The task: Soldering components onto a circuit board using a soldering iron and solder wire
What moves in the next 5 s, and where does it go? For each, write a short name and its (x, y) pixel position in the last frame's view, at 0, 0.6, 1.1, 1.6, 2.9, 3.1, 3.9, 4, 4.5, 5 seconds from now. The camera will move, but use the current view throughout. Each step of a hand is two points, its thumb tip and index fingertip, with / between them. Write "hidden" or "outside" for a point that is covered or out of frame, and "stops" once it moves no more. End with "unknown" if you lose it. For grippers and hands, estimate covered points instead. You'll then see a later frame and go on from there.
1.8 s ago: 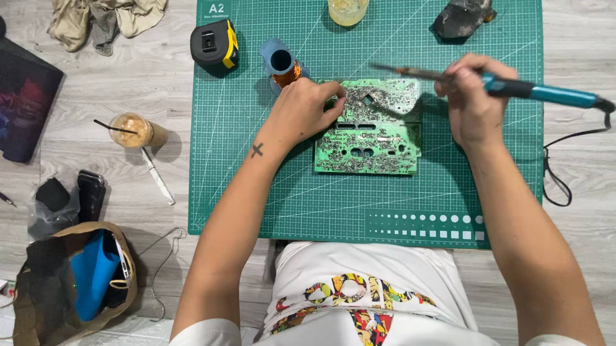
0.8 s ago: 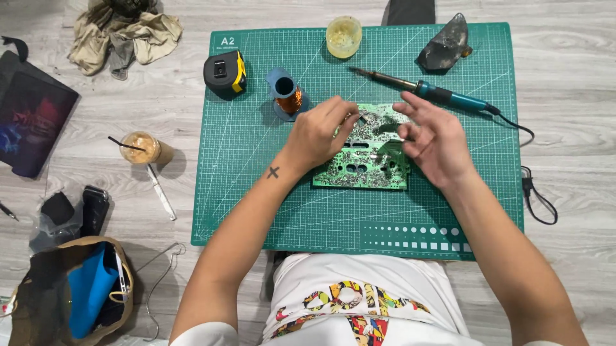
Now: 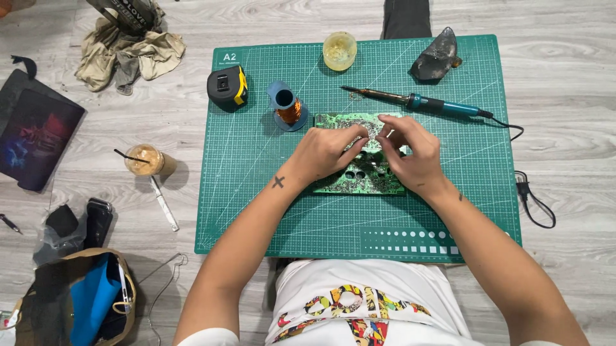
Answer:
thin piece of wire: (376, 136) (378, 133) (376, 126) (371, 130) (363, 131) (362, 132) (369, 130) stops
left hand: (363, 139)/(364, 135) (365, 138)/(364, 136) (358, 132)/(356, 132) (358, 132)/(360, 131) (354, 118)/(357, 118) (356, 118)/(361, 119) (355, 133)/(373, 121) (356, 134)/(374, 120) (358, 129)/(371, 129) (353, 136)/(356, 144)
right hand: (381, 134)/(379, 115) (390, 129)/(395, 113) (396, 125)/(395, 124) (381, 129)/(382, 130) (368, 139)/(369, 137) (364, 141)/(364, 140) (371, 131)/(371, 127) (372, 130)/(371, 126) (374, 129)/(375, 125) (379, 127)/(376, 126)

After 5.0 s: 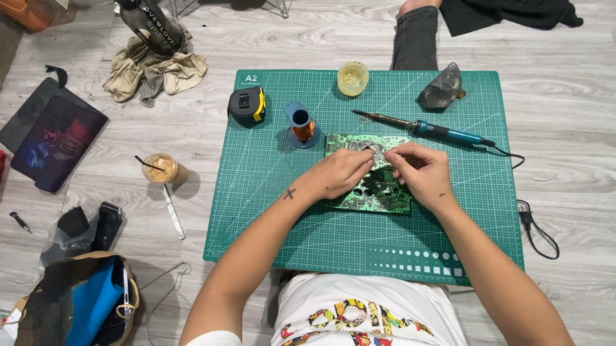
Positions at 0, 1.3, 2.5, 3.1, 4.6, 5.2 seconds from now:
thin piece of wire: (379, 154) (383, 155) (379, 168) (380, 167) (379, 161) (370, 173)
left hand: (367, 161)/(368, 169) (368, 157)/(373, 156) (371, 172)/(361, 154) (364, 172)/(356, 155) (363, 162)/(370, 160) (362, 172)/(366, 179)
right hand: (390, 155)/(388, 154) (398, 149)/(397, 152) (384, 172)/(400, 159) (393, 169)/(409, 154) (388, 166)/(389, 149) (375, 177)/(374, 169)

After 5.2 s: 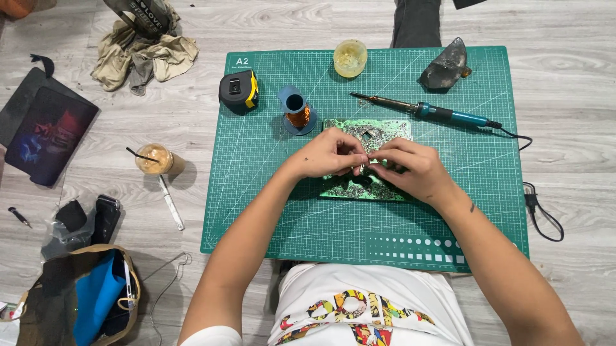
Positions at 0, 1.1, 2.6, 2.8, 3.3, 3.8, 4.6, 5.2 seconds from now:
left hand: (360, 159)/(364, 167) (357, 152)/(356, 160) (353, 157)/(352, 166) (352, 157)/(351, 167) (349, 156)/(349, 164) (362, 156)/(364, 157) (360, 159)/(359, 163) (362, 158)/(361, 163)
right hand: (374, 164)/(373, 156) (388, 155)/(387, 149) (385, 155)/(384, 154) (386, 154)/(384, 155) (383, 152)/(383, 155) (376, 159)/(378, 160) (380, 155)/(379, 156) (381, 155)/(379, 156)

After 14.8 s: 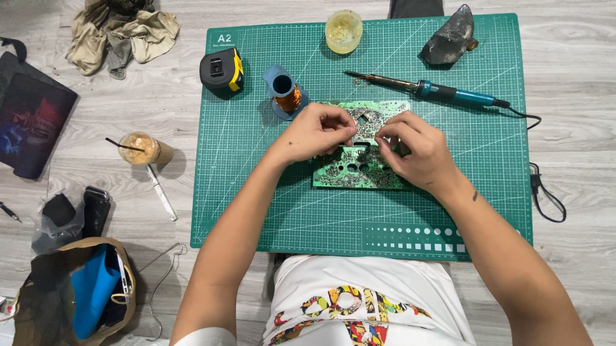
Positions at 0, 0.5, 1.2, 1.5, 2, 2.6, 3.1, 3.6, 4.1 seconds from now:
thin piece of wire: (366, 135) (365, 132) (368, 131) (370, 129) (372, 129) (373, 131) (374, 129) (377, 130) (380, 135)
left hand: (349, 134)/(354, 135) (350, 132)/(356, 132) (355, 133)/(360, 133) (356, 135)/(363, 130) (355, 135)/(361, 128) (357, 135)/(363, 128) (356, 130)/(360, 122) (361, 137)/(368, 121) (372, 138)/(375, 128)
right hand: (381, 134)/(379, 136) (378, 136)/(378, 131) (384, 129)/(379, 130) (383, 129)/(382, 122) (385, 126)/(384, 122) (387, 124)/(385, 125) (390, 126)/(386, 127) (389, 127)/(388, 127) (387, 133)/(385, 133)

